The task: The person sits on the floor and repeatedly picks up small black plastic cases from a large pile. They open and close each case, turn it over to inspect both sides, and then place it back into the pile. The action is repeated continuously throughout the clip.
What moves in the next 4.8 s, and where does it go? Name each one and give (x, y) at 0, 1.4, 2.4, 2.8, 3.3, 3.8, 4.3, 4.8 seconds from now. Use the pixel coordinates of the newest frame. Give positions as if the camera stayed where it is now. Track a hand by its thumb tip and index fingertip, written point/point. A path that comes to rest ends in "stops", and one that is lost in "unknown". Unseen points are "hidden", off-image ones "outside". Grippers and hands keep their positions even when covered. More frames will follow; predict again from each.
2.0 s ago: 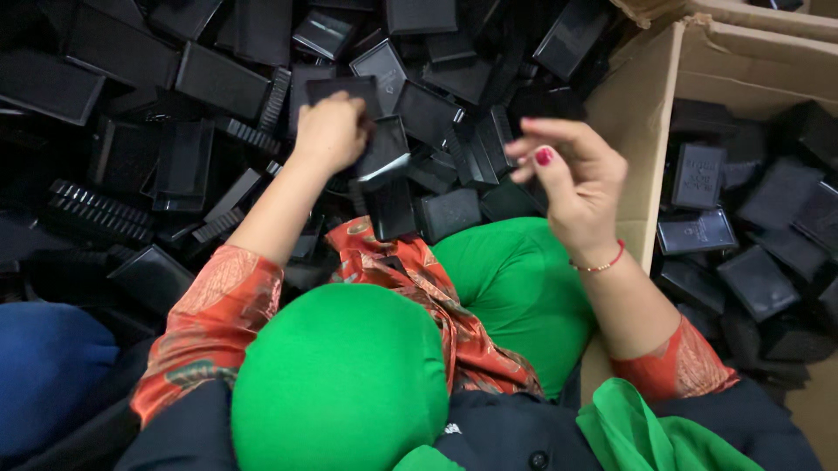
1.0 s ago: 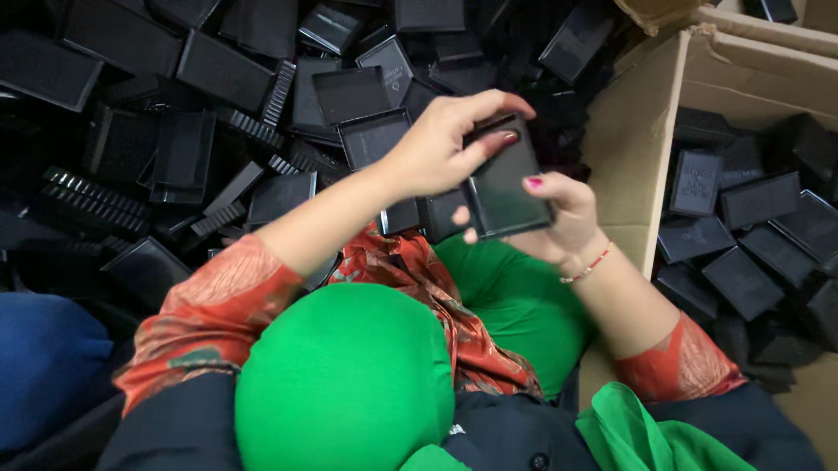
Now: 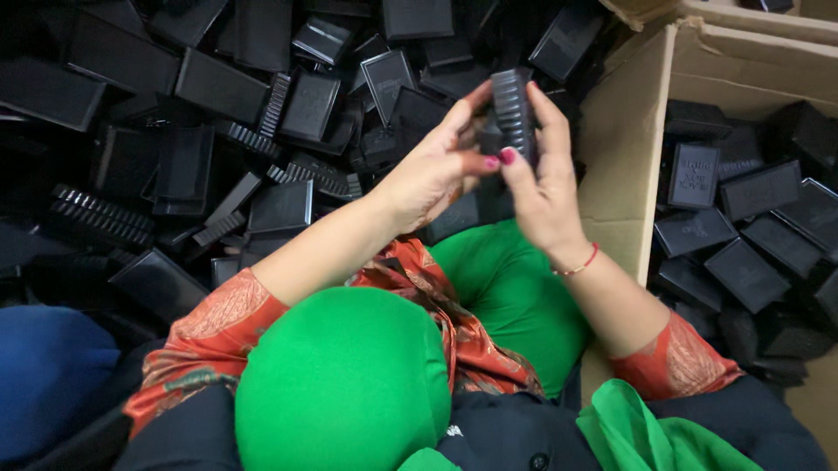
black ribbed plastic case half: (515, 118) (487, 148) (685, 216) (798, 255) hidden hidden hidden hidden
black smooth plastic case half: (487, 131) (463, 154) (683, 221) (798, 255) hidden hidden hidden hidden
black ribbed plastic case half: (310, 106) (310, 106) (310, 107) (469, 120) (556, 117) (555, 110) (508, 125) (486, 148)
black smooth plastic case half: (389, 82) (389, 82) (389, 82) (389, 82) (351, 88) (329, 91) (469, 128) (462, 147)
left hand: (489, 168)/(492, 88) (465, 142)/(448, 101) (349, 113)/(314, 72) (467, 134)/(475, 73) (398, 98)/(427, 69) (347, 122)/(317, 65) (484, 155)/(478, 87) (487, 154)/(450, 107)
right hand: (505, 153)/(532, 92) (474, 204)/(488, 124) (532, 159)/(524, 142) (504, 175)/(515, 108) (560, 165)/(536, 90) (603, 131)/(524, 98) (509, 164)/(520, 98) (482, 196)/(485, 133)

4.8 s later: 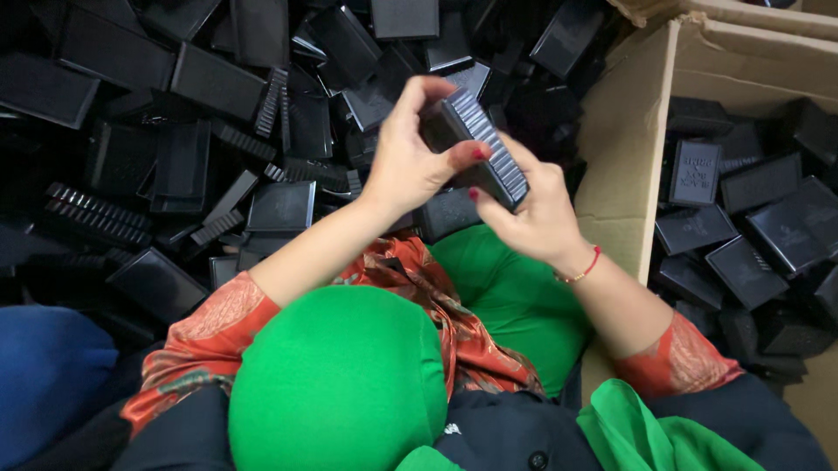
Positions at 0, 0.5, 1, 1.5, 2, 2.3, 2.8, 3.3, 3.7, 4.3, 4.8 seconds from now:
black ribbed plastic case half: (486, 147) (729, 89) hidden hidden hidden hidden hidden hidden hidden hidden hidden
black smooth plastic case half: (461, 147) (729, 89) hidden hidden hidden hidden hidden hidden hidden hidden hidden
black smooth plastic case half: (308, 124) (304, 115) (302, 110) (530, 151) (525, 126) (549, 121) (525, 118) (512, 131) (528, 127) (497, 128) (487, 146)
black ribbed plastic case half: hidden hidden hidden hidden (391, 91) (453, 121) (490, 124) (469, 130) (468, 121) (470, 129) (465, 140)
left hand: (487, 152)/(450, 105) (381, 49)/(395, 62) (326, 154)/(314, 103) (497, 158)/(524, 122) (385, 113)/(389, 102) (443, 112)/(442, 107) (505, 168)/(482, 94) (496, 182)/(468, 68) (492, 172)/(457, 66) (492, 181)/(461, 77) (481, 176)/(452, 85)
right hand: (482, 195)/(484, 131) (574, 169)/(553, 150) (536, 149)/(525, 131) (539, 141)/(500, 121) (566, 122)/(519, 118) (584, 108)/(537, 106) (544, 143)/(522, 105) (533, 164)/(528, 106) (545, 163)/(542, 101) (517, 173)/(508, 109) (490, 189)/(486, 116)

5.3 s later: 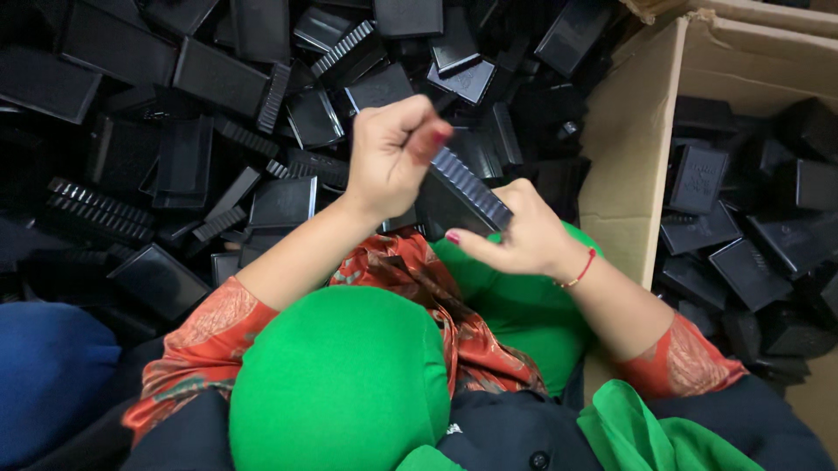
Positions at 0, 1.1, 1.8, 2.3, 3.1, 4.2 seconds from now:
black smooth plastic case half: (454, 199) hidden (392, 200) stops
black ribbed plastic case half: (467, 187) (492, 123) (541, 110) (528, 119) (488, 138) (837, 127)
black smooth plastic case half: (314, 118) (314, 118) (316, 115) (418, 122) (470, 151) outside
left hand: (439, 119)/(431, 135) (478, 168)/(463, 152) (323, 146)/(324, 110) (406, 120)/(408, 92) (465, 134)/(446, 73) (367, 53)/(381, 86)
right hand: (462, 236)/(475, 225) (480, 182)/(524, 94) (523, 156)/(573, 78) (560, 113)/(511, 113) (497, 163)/(500, 105) (605, 169)/(557, 121)

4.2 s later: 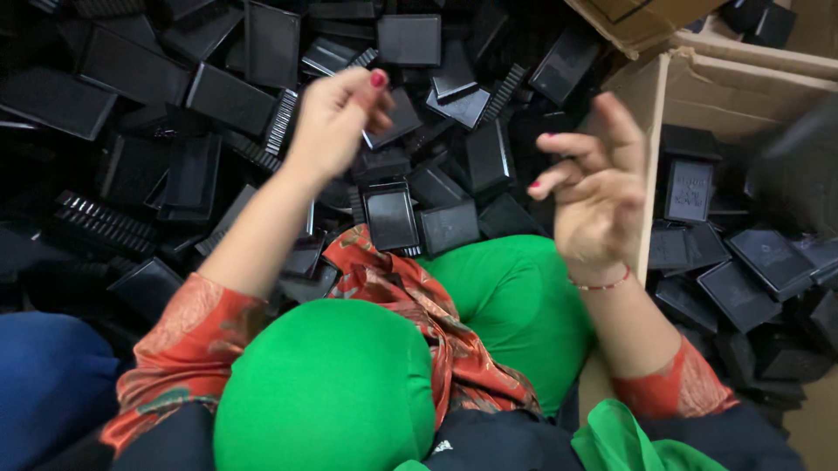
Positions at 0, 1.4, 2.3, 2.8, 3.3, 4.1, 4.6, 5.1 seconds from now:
black smooth plastic case half: hidden (343, 60) (534, 145) (509, 146) (500, 148) (489, 164) (450, 218) (732, 281)
black ribbed plastic case half: hidden hidden (326, 143) (418, 162) (469, 160) (472, 161) (468, 212) (732, 281)
left hand: (368, 81)/(380, 111) (318, 93)/(318, 77) (359, 153)/(336, 102) (415, 172)/(408, 143) (470, 154)/(455, 113) (467, 167)/(449, 101) (443, 141)/(423, 152) (385, 97)/(366, 87)
right hand: (590, 192)/(545, 146) (516, 187)/(504, 176) (563, 146)/(534, 132) (534, 149)/(508, 133) (511, 165)/(495, 129) (473, 206)/(485, 135) (449, 252)/(462, 234) (553, 174)/(544, 139)

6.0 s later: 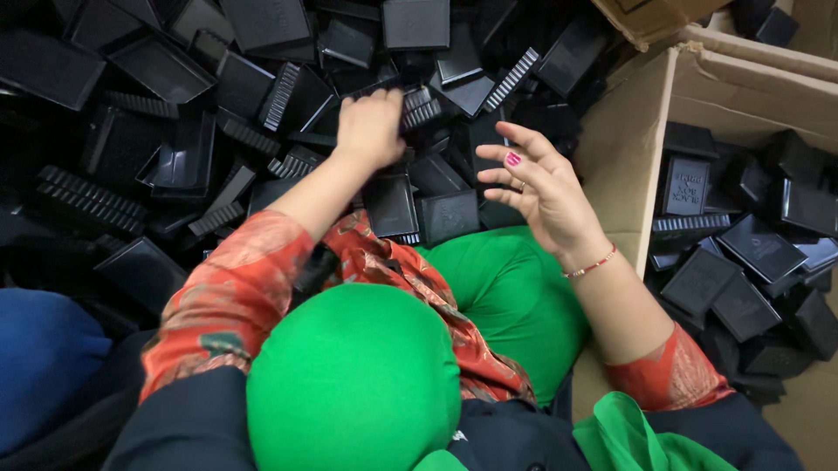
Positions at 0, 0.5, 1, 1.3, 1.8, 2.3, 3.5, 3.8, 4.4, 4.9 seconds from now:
black ribbed plastic case half: (412, 113) (547, 144) (550, 142) (527, 145) (511, 131) (498, 140) hidden hidden hidden hidden
black smooth plastic case half: hidden hidden hidden (375, 102) (489, 137) (477, 149) hidden hidden hidden hidden
black smooth plastic case half: hidden hidden hidden hidden hidden hidden (440, 79) (568, 123) (537, 132) (533, 124)
black ribbed plastic case half: hidden hidden hidden hidden (407, 94) (407, 94) (407, 94) (407, 94) (438, 109) (515, 123)
left hand: (396, 136)/(397, 106) (496, 152)/(493, 133) (368, 70)/(354, 41) (383, 126)/(376, 68) (512, 174)/(486, 84) (493, 136)/(462, 87) (422, 77)/(412, 60) (506, 183)/(523, 141) (424, 142)/(405, 116) (474, 99)/(472, 70)
right hand: (513, 158)/(502, 125) (531, 153)/(535, 117) (543, 147)/(544, 122) (550, 145)/(522, 129) (530, 151)/(528, 102) (476, 201)/(487, 134) (509, 171)/(541, 103) (532, 150)/(551, 110) (559, 134)/(544, 111) (543, 137)/(530, 111)

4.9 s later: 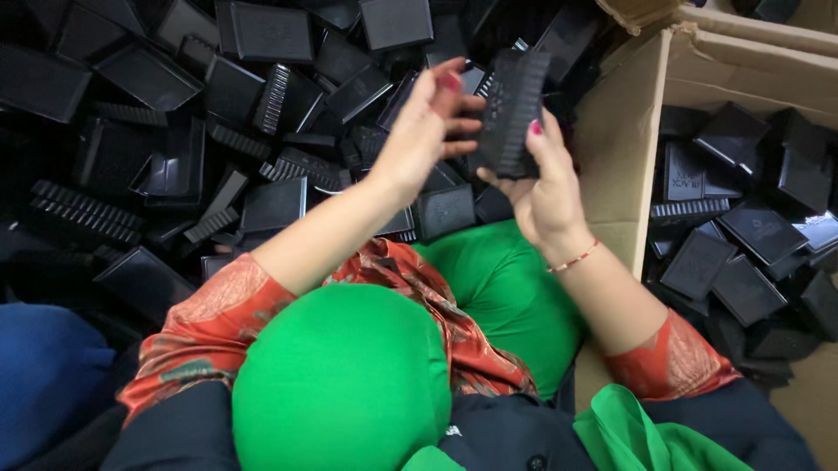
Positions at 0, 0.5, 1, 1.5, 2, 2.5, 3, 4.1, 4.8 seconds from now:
black smooth plastic case half: (526, 115) (523, 113) (500, 132) (458, 176) (744, 116) hidden hidden hidden hidden
black ribbed plastic case half: (507, 115) (469, 119) (472, 125) (472, 172) (742, 117) hidden hidden hidden hidden
black ribbed plastic case half: hidden hidden hidden hidden (413, 108) (417, 104) (542, 108) (512, 114) (478, 146)
black smooth plastic case half: hidden hidden hidden hidden hidden hidden hidden (485, 111) (466, 161)
left hand: (465, 92)/(462, 63) (481, 158)/(464, 61) (487, 170)/(468, 80) (458, 115)/(440, 115) (385, 40)/(408, 52) (422, 149)/(413, 132) (494, 167)/(503, 149) (495, 137)/(481, 61) (475, 139)/(449, 130)
right hand: (537, 128)/(523, 101) (528, 150)/(530, 93) (511, 162)/(513, 103) (466, 207)/(457, 163) (664, 207)/(621, 101) (543, 136)/(526, 115) (532, 152)/(545, 91) (522, 143)/(522, 93) (477, 199)/(472, 181)

